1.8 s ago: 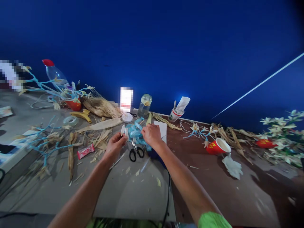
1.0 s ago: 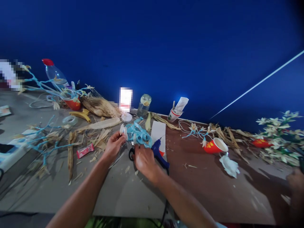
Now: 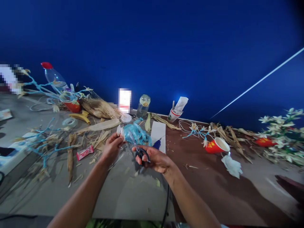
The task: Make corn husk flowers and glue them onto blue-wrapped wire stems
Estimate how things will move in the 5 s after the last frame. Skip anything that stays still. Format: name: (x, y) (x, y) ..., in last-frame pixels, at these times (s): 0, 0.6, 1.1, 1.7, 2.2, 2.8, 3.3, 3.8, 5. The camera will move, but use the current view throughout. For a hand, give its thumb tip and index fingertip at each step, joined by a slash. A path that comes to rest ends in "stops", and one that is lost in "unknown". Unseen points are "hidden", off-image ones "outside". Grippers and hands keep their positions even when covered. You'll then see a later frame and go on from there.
black-handled scissors: (140, 153) (137, 132) (137, 134) (126, 145) (125, 145) (124, 145) (125, 146) (139, 135) (135, 137)
small white corn husk petals: (120, 131) (128, 136) (127, 134) (117, 130) (118, 130) (117, 130) (117, 130) (125, 133) (120, 132)
left hand: (124, 137)/(123, 138) (130, 141)/(129, 143) (129, 139)/(128, 141) (123, 136)/(122, 138) (124, 135)/(122, 137) (124, 135)/(121, 137) (123, 135)/(121, 137) (129, 138)/(126, 140) (127, 136)/(126, 138)
right hand: (143, 158)/(134, 152) (132, 135)/(136, 129) (131, 137)/(135, 132) (123, 149)/(124, 143) (122, 148)/(123, 144) (122, 150)/(121, 145) (123, 150)/(122, 145) (133, 136)/(138, 130) (130, 140)/(134, 134)

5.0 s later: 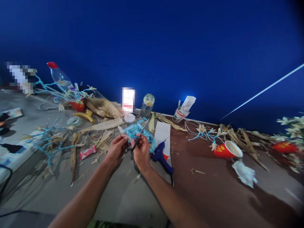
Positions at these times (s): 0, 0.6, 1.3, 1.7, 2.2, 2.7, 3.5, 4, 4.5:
black-handled scissors: (138, 139) (128, 150) (126, 152) (126, 151) (126, 152) (126, 153) (134, 152) (135, 153) (135, 150)
left hand: (129, 137)/(128, 139) (122, 135)/(120, 138) (121, 135)/(117, 139) (119, 133)/(116, 139) (120, 134)/(116, 139) (119, 134)/(115, 139) (123, 134)/(121, 137) (126, 136)/(124, 138) (129, 137)/(127, 139)
right hand: (132, 141)/(137, 135) (122, 153)/(125, 147) (121, 155)/(124, 151) (120, 156)/(124, 151) (120, 155)/(123, 152) (119, 155)/(122, 151) (135, 149)/(136, 147) (136, 150)/(136, 149) (133, 141)/(134, 134)

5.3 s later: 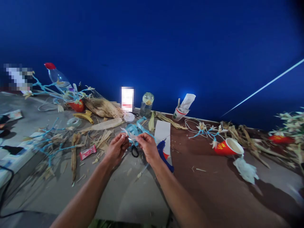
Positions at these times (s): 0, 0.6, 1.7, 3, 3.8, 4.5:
small white corn husk petals: (128, 136) (127, 135) (130, 136) (133, 138) stops
left hand: (126, 135)/(126, 138) (125, 138)/(124, 135) (126, 135)/(128, 136) (131, 140)/(130, 137) (135, 143)/(136, 144) (133, 143)/(133, 143)

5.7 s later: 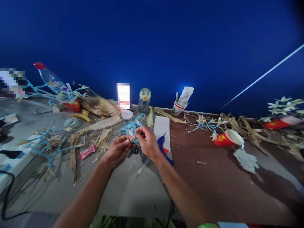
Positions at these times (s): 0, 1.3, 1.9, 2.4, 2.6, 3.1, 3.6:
small white corn husk petals: (131, 135) (123, 128) stops
blue hot glue gun: (162, 148) (162, 148) (157, 151) (147, 154) (126, 152) (128, 146) (128, 148)
left hand: (130, 141)/(132, 140) (122, 133)/(122, 133) stops
right hand: (137, 134)/(135, 133) (155, 142)/(154, 140) (162, 156)/(161, 150) (146, 160)/(145, 147) (132, 158)/(133, 150) (130, 156)/(134, 153) (129, 157)/(134, 155)

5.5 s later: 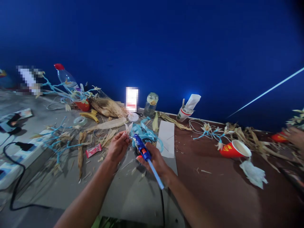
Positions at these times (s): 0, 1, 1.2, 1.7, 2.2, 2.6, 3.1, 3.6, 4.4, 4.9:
small white corn husk petals: (129, 129) (131, 132) (133, 134) (135, 134) (140, 133) (138, 137) (131, 131) (133, 132) (114, 129) (113, 131)
blue-wrapped wire stem with husk flowers: (211, 133) (211, 133) (211, 133) (211, 133) (211, 133) (211, 133) (211, 133) (217, 134) (140, 73) (79, 69)
left hand: (127, 133)/(127, 134) (131, 136)/(131, 136) (132, 139)/(132, 138) (134, 140)/(132, 139) (136, 140)/(136, 137) (137, 140)/(136, 140) (131, 135)/(131, 136) (133, 135)/(133, 138) (113, 131)/(115, 133) (111, 132)/(119, 136)

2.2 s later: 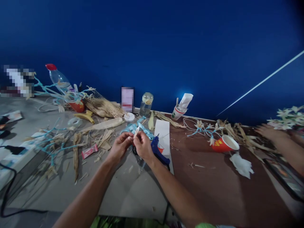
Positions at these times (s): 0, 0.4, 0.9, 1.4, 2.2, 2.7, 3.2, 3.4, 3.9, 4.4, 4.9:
small white corn husk petals: (136, 132) (134, 135) (127, 131) (129, 131) (110, 128) (109, 131) (110, 130) (111, 131) stops
blue-wrapped wire stem with husk flowers: (204, 130) (204, 130) (204, 130) (209, 130) (127, 71) (67, 67) (71, 73) (66, 71) (66, 75) (68, 76) (65, 80)
left hand: (132, 138)/(132, 136) (133, 139)/(132, 139) (127, 134)/(128, 135) (129, 135)/(129, 137) (109, 130)/(112, 132) (107, 132)/(115, 136) (107, 131)/(114, 136) (108, 131)/(115, 136) stops
right hand: (135, 137)/(135, 138) (137, 140)/(137, 140) (176, 124)/(176, 126) (196, 130)/(198, 134) (109, 82)/(110, 88) (58, 88)/(64, 93) (61, 90)/(66, 94) (60, 92)/(65, 96) (61, 94)/(66, 98) (62, 95)/(68, 98) (69, 102)/(72, 101)

